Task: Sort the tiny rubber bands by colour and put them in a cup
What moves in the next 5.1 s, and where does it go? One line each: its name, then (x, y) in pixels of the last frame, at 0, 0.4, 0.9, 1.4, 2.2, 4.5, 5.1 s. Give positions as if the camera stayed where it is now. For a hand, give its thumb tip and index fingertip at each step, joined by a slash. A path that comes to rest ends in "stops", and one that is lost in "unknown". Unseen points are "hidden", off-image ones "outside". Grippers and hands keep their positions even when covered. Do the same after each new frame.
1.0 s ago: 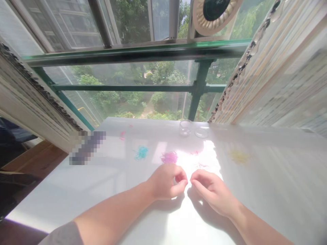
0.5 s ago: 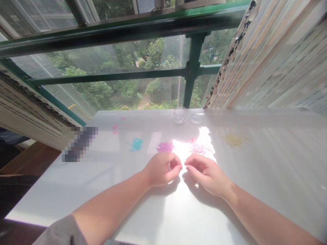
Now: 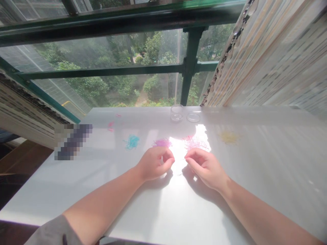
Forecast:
tiny yellow rubber band: (183, 159) (204, 144) (229, 136) (231, 132) hidden hidden hidden
tiny pink rubber band: hidden hidden hidden hidden hidden (108, 128) (124, 127)
left hand: (170, 160)/(171, 163) (167, 157)/(168, 161) (166, 155)/(166, 161) (166, 156)/(166, 162) (166, 157)/(166, 162) (106, 129)/(107, 128) (123, 129)/(124, 126)
right hand: (188, 159)/(187, 163) (209, 146)/(207, 147) (233, 136)/(230, 137) (241, 135)/(231, 132) (229, 133)/(231, 142) unknown

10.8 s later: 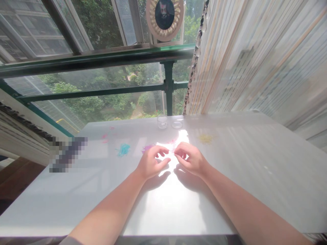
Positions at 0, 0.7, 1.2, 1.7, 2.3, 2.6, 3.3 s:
left hand: (168, 159)/(168, 154) (139, 150)/(141, 152) (120, 166)/(119, 171) (116, 174)/(116, 178) (172, 146)/(174, 147) (171, 144)/(173, 145) (83, 120)/(85, 120)
right hand: (178, 155)/(177, 158) (178, 156)/(178, 159) (175, 160)/(178, 165) (175, 160)/(178, 165) (195, 137)/(194, 141) (193, 138)/(193, 143) (179, 161)/(183, 168)

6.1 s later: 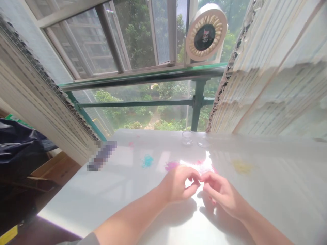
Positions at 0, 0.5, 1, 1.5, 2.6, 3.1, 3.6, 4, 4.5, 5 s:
tiny pink rubber band: (200, 180) (199, 186) (197, 185) (199, 186) stops
left hand: (193, 183)/(197, 182) (194, 188)/(198, 186) (192, 185)/(194, 185) (190, 184)/(192, 184) (194, 188)/(195, 191) (193, 188)/(195, 192) (193, 189)/(194, 193) (190, 187)/(191, 191) (192, 187)/(192, 190) (192, 189)/(195, 189)
right hand: (201, 184)/(201, 186) (201, 184)/(207, 195) (200, 188)/(200, 190) (203, 185)/(207, 190) (203, 190)/(205, 193) (205, 190)/(206, 193) (205, 192)/(208, 193) (206, 189)/(208, 191) (205, 191)/(206, 195) (205, 190)/(207, 195)

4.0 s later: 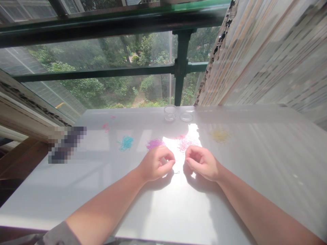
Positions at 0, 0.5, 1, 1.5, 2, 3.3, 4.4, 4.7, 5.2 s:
tiny pink rubber band: (180, 161) (180, 161) (180, 161) (180, 161) (194, 145) hidden hidden hidden hidden
left hand: (171, 162)/(173, 165) (173, 162)/(174, 164) (174, 163)/(176, 163) (173, 162)/(175, 164) (170, 161)/(173, 163) (171, 160)/(173, 162) (96, 134)/(98, 132) (106, 133)/(105, 133) (106, 132)/(108, 133)
right hand: (187, 162)/(188, 163) (186, 163)/(187, 166) (186, 162)/(187, 166) (186, 162)/(188, 167) (196, 147)/(196, 149) (200, 146)/(192, 138) (201, 140)/(198, 131) (200, 140)/(198, 133) (198, 141)/(196, 135)

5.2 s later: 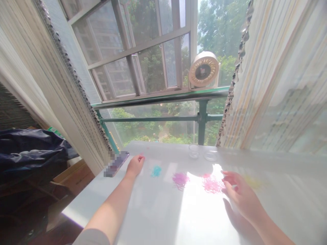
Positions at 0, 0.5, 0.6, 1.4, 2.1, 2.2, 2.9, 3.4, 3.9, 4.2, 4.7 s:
tiny pink rubber band: hidden (143, 157) (143, 157) (187, 167) (209, 189) (209, 187) (213, 189) stops
left hand: (143, 158)/(144, 160) (143, 158)/(144, 158) (142, 157)/(143, 157) (186, 167)/(185, 167) (208, 185)/(207, 189) (208, 186)/(208, 188) (210, 191)/(208, 192) (212, 193)/(210, 195) (212, 193)/(211, 195) (211, 193)/(210, 195) (210, 192)/(209, 193)
right hand: (225, 182)/(222, 175) (224, 183)/(222, 177) (224, 184)/(222, 177) (218, 186)/(214, 179) (215, 192)/(211, 192) (215, 191)/(212, 193) (220, 188)/(220, 193) (217, 194)/(216, 197) (218, 192)/(216, 195) (221, 188)/(219, 191) (217, 191)/(217, 194)

